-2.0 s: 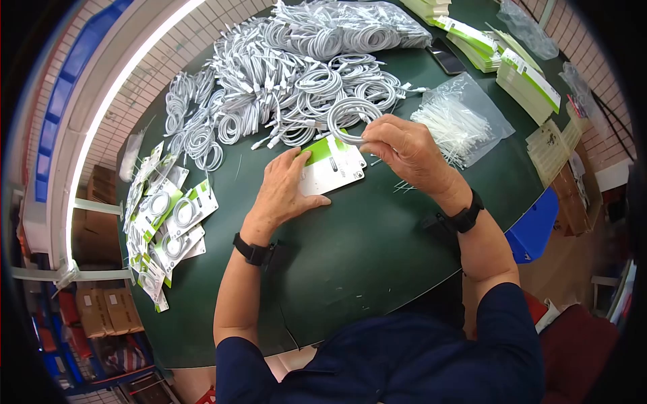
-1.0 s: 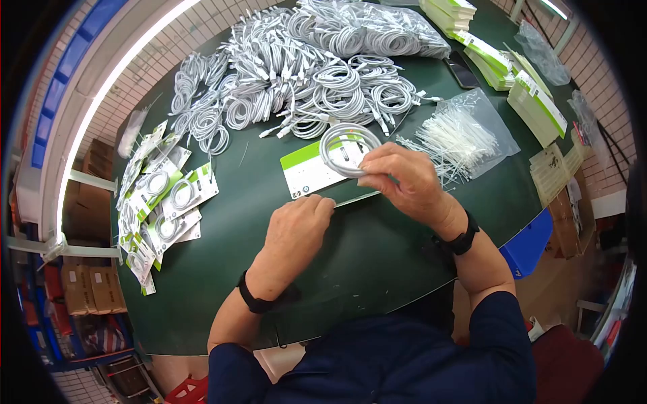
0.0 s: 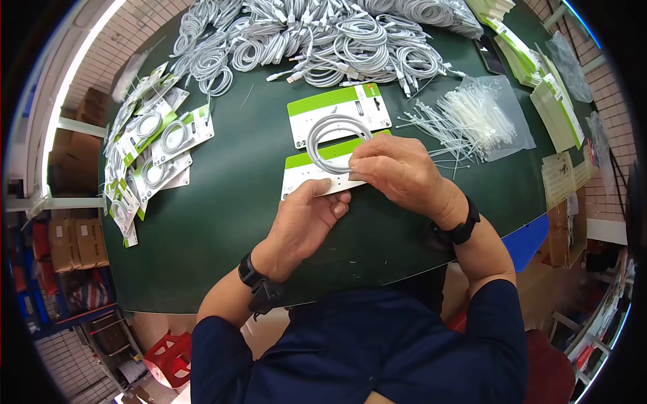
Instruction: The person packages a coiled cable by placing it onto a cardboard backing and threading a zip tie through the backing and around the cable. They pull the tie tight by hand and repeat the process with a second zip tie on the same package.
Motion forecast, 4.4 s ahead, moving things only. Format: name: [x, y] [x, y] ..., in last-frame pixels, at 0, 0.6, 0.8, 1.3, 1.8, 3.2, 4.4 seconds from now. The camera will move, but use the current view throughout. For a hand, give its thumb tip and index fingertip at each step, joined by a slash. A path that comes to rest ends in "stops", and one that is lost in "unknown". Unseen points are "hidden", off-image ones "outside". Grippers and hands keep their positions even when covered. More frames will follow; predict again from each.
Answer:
coiled white USB cable: [339, 143] [347, 127] [342, 130] [339, 140] [341, 145] [328, 133] [445, 248]
green and white backing card: [337, 167] [347, 140] [341, 138] [340, 152] [342, 156] [334, 138] [389, 236]
white zip tie: hidden hidden hidden hidden hidden [410, 110] [433, 152]
left hand: [328, 182]/[339, 168] [344, 159]/[356, 146] [340, 154]/[352, 146] [334, 143]/[336, 134] [335, 145]/[338, 138] [323, 136]/[315, 124] [362, 239]/[387, 221]
right hand: [358, 175]/[360, 168] [361, 161]/[353, 146] [355, 167]/[349, 152] [351, 175]/[346, 158] [349, 178]/[347, 163] [420, 112]/[419, 111] [406, 165]/[412, 156]

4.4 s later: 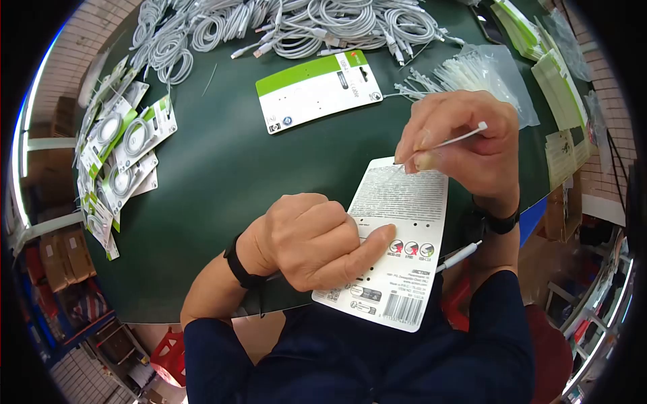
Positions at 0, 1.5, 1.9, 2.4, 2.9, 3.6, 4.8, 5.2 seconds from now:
coiled white USB cable: [457, 257] [458, 259] [459, 222] [319, 70] [337, 73] [341, 75] [358, 86] [358, 85]
green and white backing card: [389, 242] [392, 256] [384, 218] [329, 72] [340, 69] [341, 71] [357, 84] [356, 78]
white zip tie: [450, 141] [389, 209] [387, 163] [335, 137] [351, 141] [346, 154] [362, 110] [357, 94]
left hand: [356, 245]/[388, 228] [369, 241]/[392, 228] [361, 213]/[381, 190] [312, 75]/[303, 64] [328, 78]/[316, 68] [332, 80]/[316, 60] [351, 90]/[338, 75] [348, 91]/[341, 81]
right hand: [413, 157]/[421, 147] [388, 218]/[387, 211] [397, 126]/[396, 97] [367, 147]/[354, 137] [361, 146]/[349, 134] [360, 147]/[350, 137] [369, 115]/[387, 108] [376, 106]/[364, 83]

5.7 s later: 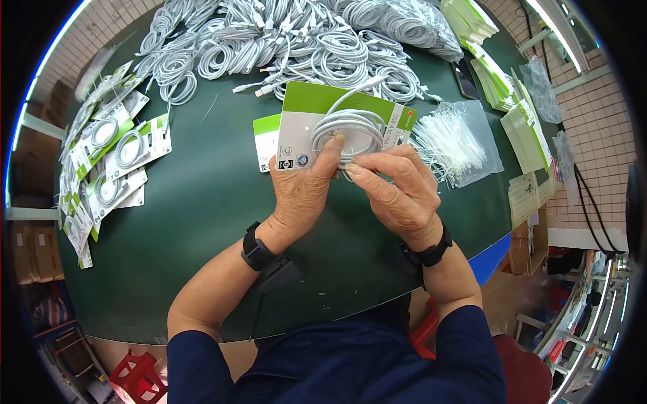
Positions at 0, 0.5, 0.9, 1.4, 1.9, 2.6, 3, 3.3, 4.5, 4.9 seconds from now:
coiled white USB cable: [347, 136] [345, 136] [348, 137] [353, 139] [348, 139] [355, 146] [367, 165] [371, 172] [381, 153] [368, 140]
green and white backing card: [346, 129] [343, 127] [345, 129] [349, 134] [348, 136] [360, 139] [374, 156] [375, 164] [386, 157] [376, 147]
white zip tie: [345, 174] [347, 175] [348, 178] [352, 177] [345, 174] [350, 180] [355, 197] [356, 203] hidden hidden
left hand: [342, 136]/[334, 134] [339, 135]/[329, 130] [338, 142]/[326, 125] [347, 150]/[340, 138] [340, 145]/[337, 137] [349, 144]/[336, 126] [363, 161]/[349, 137] [366, 168]/[355, 147] [386, 187]/[372, 146] [371, 168]/[359, 145]
right hand: [360, 179]/[352, 167] [357, 173]/[359, 168] [358, 170]/[357, 164] [357, 164]/[357, 157] [357, 169]/[352, 161] [454, 108]/[455, 103] [407, 178]/[389, 168] [400, 186]/[384, 175] [359, 190]/[354, 158] [365, 175]/[354, 155]

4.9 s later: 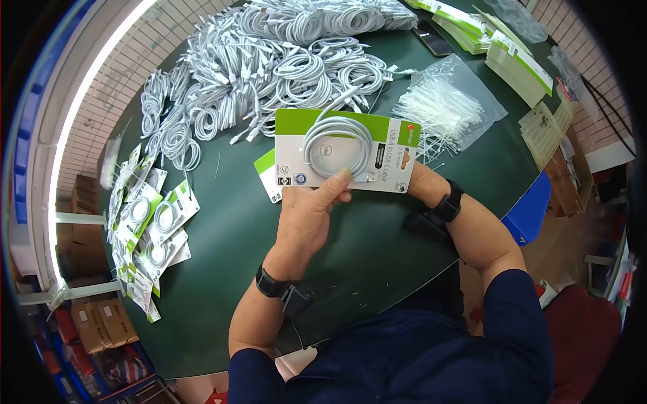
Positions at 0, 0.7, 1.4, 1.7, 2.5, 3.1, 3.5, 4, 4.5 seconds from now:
coiled white USB cable: [337, 147] [332, 196] [315, 186] [315, 204] [323, 193] stops
green and white backing card: [347, 150] [335, 189] [318, 182] [316, 199] [321, 188] stops
left hand: [346, 172]/[335, 154] [335, 209]/[326, 189] [289, 207]/[244, 180] [308, 215]/[292, 177] [304, 199]/[308, 185] [304, 204]/[305, 193] [305, 201]/[305, 192] stops
right hand: [359, 176]/[344, 161] [334, 163]/[339, 164] [343, 168]/[334, 153] [340, 185]/[331, 171] [337, 184]/[338, 174] [342, 183]/[329, 177] [342, 181]/[331, 176] [340, 180]/[338, 172] [337, 181]/[337, 175]

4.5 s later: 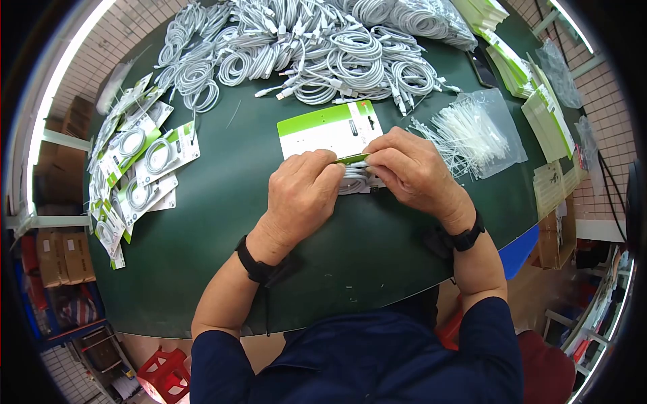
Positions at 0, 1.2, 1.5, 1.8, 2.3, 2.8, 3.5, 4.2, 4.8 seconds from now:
coiled white USB cable: [353, 179] [366, 190] [369, 191] [368, 191] [367, 194] [373, 198] [381, 203] stops
green and white backing card: [352, 171] [373, 184] [375, 186] [375, 185] [378, 186] [381, 192] [391, 198] stops
white zip tie: hidden [362, 165] [366, 165] [365, 165] [362, 165] [366, 166] [376, 174] hidden hidden
white zip tie: hidden hidden hidden hidden [407, 133] [396, 129] [386, 148] [378, 152] [374, 172]
left hand: [331, 175]/[338, 169] [344, 187]/[351, 184] [345, 189]/[354, 185] [344, 189]/[353, 185] [345, 194]/[354, 187] [351, 198]/[358, 193] [352, 199]/[367, 197] stops
right hand: [372, 169]/[378, 164] [421, 142]/[424, 138] [421, 139]/[424, 133] [410, 147]/[412, 139] [415, 136]/[416, 135] [399, 132]/[400, 138] [385, 136]/[384, 136] [372, 154]/[373, 152] [370, 173]/[366, 170]

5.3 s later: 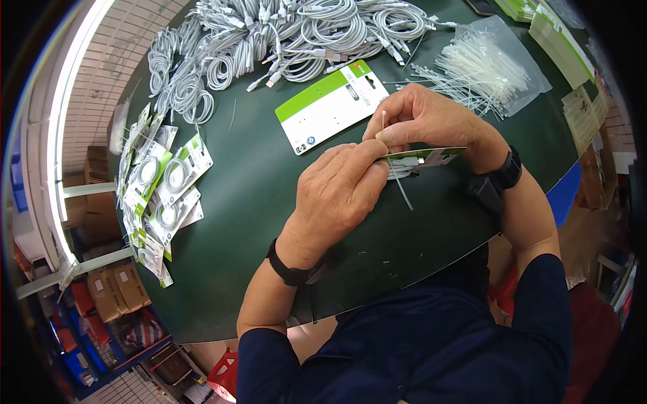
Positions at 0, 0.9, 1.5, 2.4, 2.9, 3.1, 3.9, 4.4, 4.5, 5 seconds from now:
coiled white USB cable: [397, 168] [386, 173] [379, 174] [382, 174] [384, 176] [386, 177] [382, 173] [375, 170] stops
green and white backing card: [408, 160] [397, 163] [384, 174] [388, 176] [389, 178] [391, 178] [389, 175] [382, 168] stops
white zip tie: [394, 172] [387, 151] [362, 127] [367, 130] [366, 128] [368, 128] [366, 140] [390, 169] [394, 170] [372, 155]
left hand: [374, 169]/[381, 166] [363, 174]/[367, 165] [359, 166]/[364, 155] [365, 167]/[368, 154] [369, 166]/[371, 157] [371, 167]/[373, 159] [368, 163]/[368, 144] [365, 156]/[367, 149] [362, 155]/[365, 146] [357, 155]/[363, 145]
right hand: [380, 140]/[372, 144] [380, 117]/[372, 110] [370, 147]/[368, 132] [370, 139]/[372, 132] [364, 126]/[369, 119] [364, 125]/[368, 118] [368, 133]/[362, 126] [386, 161]/[367, 162] [386, 159]/[368, 163] [382, 160]/[367, 155]

